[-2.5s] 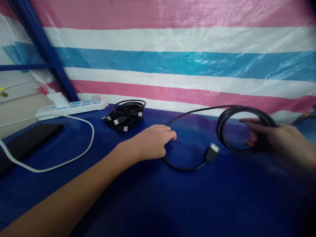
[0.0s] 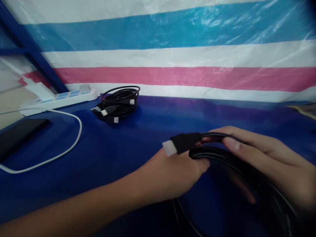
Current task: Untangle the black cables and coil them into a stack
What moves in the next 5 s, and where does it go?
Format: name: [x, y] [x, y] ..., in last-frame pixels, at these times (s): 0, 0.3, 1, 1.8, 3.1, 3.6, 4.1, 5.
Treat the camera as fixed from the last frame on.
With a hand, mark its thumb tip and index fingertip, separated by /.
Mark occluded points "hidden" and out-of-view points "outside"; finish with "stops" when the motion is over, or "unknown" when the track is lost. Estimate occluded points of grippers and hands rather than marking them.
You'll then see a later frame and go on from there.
coiled black HDMI cable: [232, 181] [222, 180] [288, 214] [260, 190] [260, 210] hidden [254, 185] [192, 173]
left hand: [212, 164]/[214, 166] [224, 181]/[220, 132] unknown
right hand: [220, 146]/[197, 140] [219, 163]/[205, 148] [272, 200]/[312, 232] [247, 192]/[256, 196] unknown

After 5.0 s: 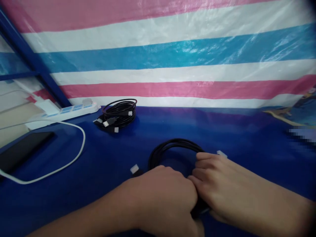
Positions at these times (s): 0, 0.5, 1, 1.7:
coiled black HDMI cable: [180, 168] [199, 181] [207, 177] [187, 149]
left hand: [195, 217]/[179, 215] [181, 175]/[175, 185] [193, 152]/[181, 162] [173, 134]/[152, 137]

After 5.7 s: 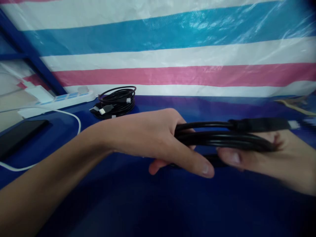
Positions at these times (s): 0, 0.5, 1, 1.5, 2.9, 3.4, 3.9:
coiled black HDMI cable: [220, 144] [215, 142] [183, 133] [198, 161] [105, 44] [105, 95] hidden
left hand: [213, 171]/[172, 166] [206, 150]/[185, 149] [185, 151]/[180, 159] [191, 206]/[169, 184] [101, 53]/[84, 52] [101, 79]/[106, 83] unknown

